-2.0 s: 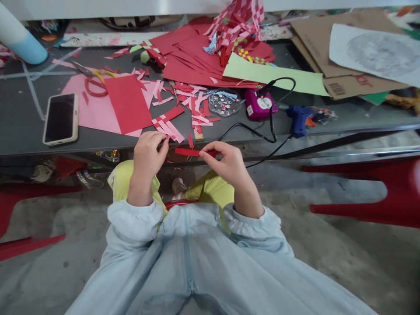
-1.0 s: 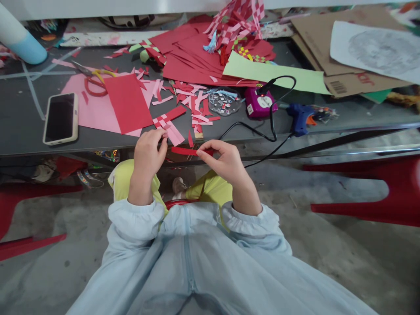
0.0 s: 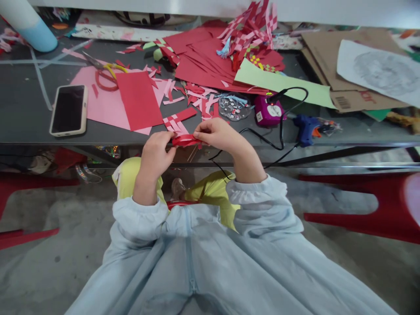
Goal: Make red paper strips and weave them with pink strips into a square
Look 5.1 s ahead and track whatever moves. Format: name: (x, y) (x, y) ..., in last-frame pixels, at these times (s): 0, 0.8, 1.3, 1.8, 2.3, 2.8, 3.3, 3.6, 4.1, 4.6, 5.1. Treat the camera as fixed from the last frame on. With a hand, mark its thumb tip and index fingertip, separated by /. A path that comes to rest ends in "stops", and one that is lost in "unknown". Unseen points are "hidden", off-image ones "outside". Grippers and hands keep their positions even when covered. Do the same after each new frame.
red paper strip: (188, 139) (182, 132) (183, 137) (186, 137) (189, 136) (186, 134) (186, 132) (185, 132) (181, 128) stops
pink and red woven paper piece: (177, 125) (177, 126) (176, 127) (177, 127) (176, 125) (175, 123) (174, 122) (173, 123) (174, 123) (173, 122) (167, 120)
left hand: (171, 147)/(176, 138) (175, 147)/(175, 132) (159, 151)/(172, 137) (167, 149)/(176, 144) (171, 146)/(174, 143) (171, 146)/(176, 140) (173, 142)/(174, 141) (171, 140)/(173, 140) (170, 142)/(174, 142) (167, 145)/(175, 127) (166, 144)/(175, 130)
right hand: (194, 136)/(197, 142) (187, 126)/(190, 132) (188, 132)/(188, 137) (192, 134)/(190, 136) (183, 137)/(186, 133) (183, 132)/(184, 130) (181, 130)/(182, 128) (180, 131)/(183, 129) (180, 126)/(181, 125) (179, 129)/(180, 127) (175, 125)/(176, 124)

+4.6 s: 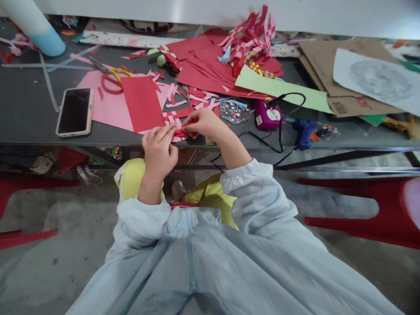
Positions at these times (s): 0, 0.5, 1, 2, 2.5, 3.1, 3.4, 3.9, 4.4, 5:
pink and red woven paper piece: (176, 124) (170, 122) (167, 124) (173, 125) stops
left hand: (170, 146)/(178, 129) (169, 146)/(177, 132) (168, 146)/(175, 140) (170, 142)/(169, 127) (174, 141)/(176, 140) (166, 144)/(175, 142) (170, 142)/(176, 137) (170, 145)/(177, 141) (170, 147)/(177, 144) (175, 144)/(175, 133)

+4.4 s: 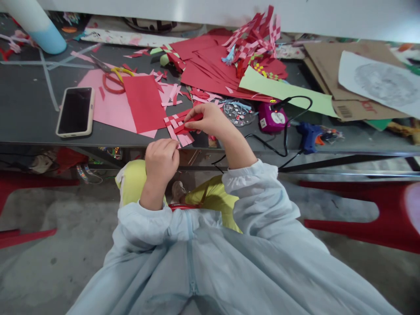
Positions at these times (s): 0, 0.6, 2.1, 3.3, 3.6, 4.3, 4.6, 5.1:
left hand: (173, 149)/(180, 146) (177, 145)/(178, 135) (185, 148)/(185, 140) (185, 145)/(186, 135) (184, 144)/(181, 131) (187, 133)/(181, 133) (186, 132)/(180, 133) (179, 132)/(179, 133)
right hand: (183, 128)/(185, 125) (184, 128)/(186, 125) (194, 120)/(192, 116) (190, 119)/(192, 115) (190, 117)/(194, 113) (191, 121)/(192, 113) (193, 147)/(192, 137) (194, 138)/(189, 141)

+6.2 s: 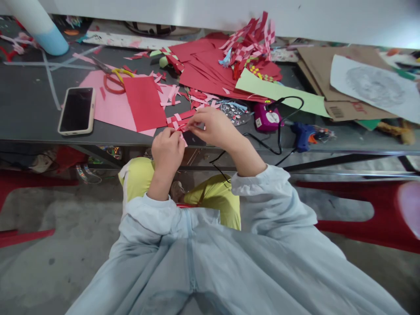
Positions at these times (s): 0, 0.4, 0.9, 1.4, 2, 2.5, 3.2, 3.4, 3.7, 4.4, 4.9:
red paper strip: (186, 128) (186, 128) (188, 129) (187, 121) (186, 126) (193, 131) (195, 133) (194, 133) (194, 133) (192, 131) (188, 133)
pink and red woven paper piece: (179, 123) (179, 124) (179, 124) (179, 124) (179, 124) (181, 131) (183, 135) (182, 135) (181, 134) (182, 131) (181, 130)
left hand: (179, 138)/(181, 136) (177, 139)/(180, 137) (176, 141)/(180, 132) (182, 140)/(184, 133) (183, 142)/(185, 136) (163, 147)/(168, 146) (179, 146)/(181, 154) (178, 145)/(182, 152) (175, 143)/(179, 154) (167, 142)/(167, 147) (175, 152)/(178, 142)
right hand: (189, 127)/(187, 131) (189, 136)/(187, 139) (187, 135)/(189, 136) (193, 116)/(194, 120) (189, 123)/(191, 124) (190, 141)/(189, 143) (187, 155)/(188, 149) (191, 151)/(188, 147) (192, 144)/(188, 146) (196, 138)/(190, 142) (191, 144)/(183, 140)

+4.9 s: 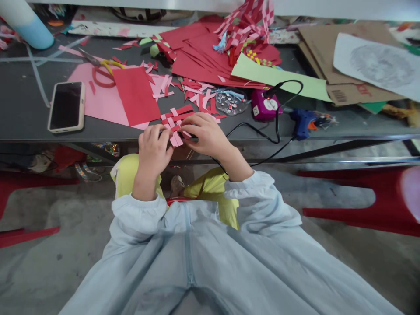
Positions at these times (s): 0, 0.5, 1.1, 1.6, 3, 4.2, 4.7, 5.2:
red paper strip: (182, 126) (180, 126) (179, 125) (178, 126) (182, 126) (194, 131) (191, 133) (206, 139)
pink and red woven paper piece: (175, 123) (175, 121) (174, 120) (174, 121) (175, 122) (181, 131) (179, 133) (193, 137)
left hand: (170, 146)/(172, 136) (168, 127)/(166, 128) (166, 125)/(165, 127) (165, 126)/(164, 126) (167, 136)/(170, 133) (190, 141)/(190, 146) (188, 140)/(190, 142) (198, 149)/(198, 150)
right hand: (186, 137)/(177, 134) (184, 136)/(177, 134) (183, 135)/(176, 133) (184, 131)/(179, 133) (191, 122)/(186, 123) (194, 149)/(186, 152) (199, 152)/(197, 155) (202, 140)/(197, 147)

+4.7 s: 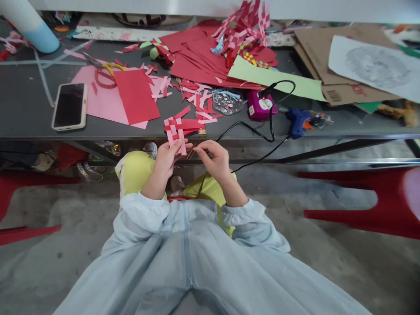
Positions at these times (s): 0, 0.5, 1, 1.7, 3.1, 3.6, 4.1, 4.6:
red paper strip: (188, 132) (202, 137) (205, 137) (210, 142) (206, 150) (207, 147) (209, 142) (212, 140)
pink and red woven paper piece: (176, 132) (190, 135) (191, 134) (197, 135) (194, 142) (193, 141) (195, 143) (196, 145)
left hand: (184, 138)/(187, 141) (193, 146)/(195, 148) (194, 146)/(195, 150) (194, 147)/(195, 155) (200, 154)/(198, 159) stops
right hand: (195, 150)/(194, 153) (197, 138)/(193, 145) (199, 132)/(195, 145) (201, 137)/(199, 139) (201, 147)/(200, 145) (199, 142)/(196, 145) (204, 142)/(204, 145) (206, 140)/(207, 141)

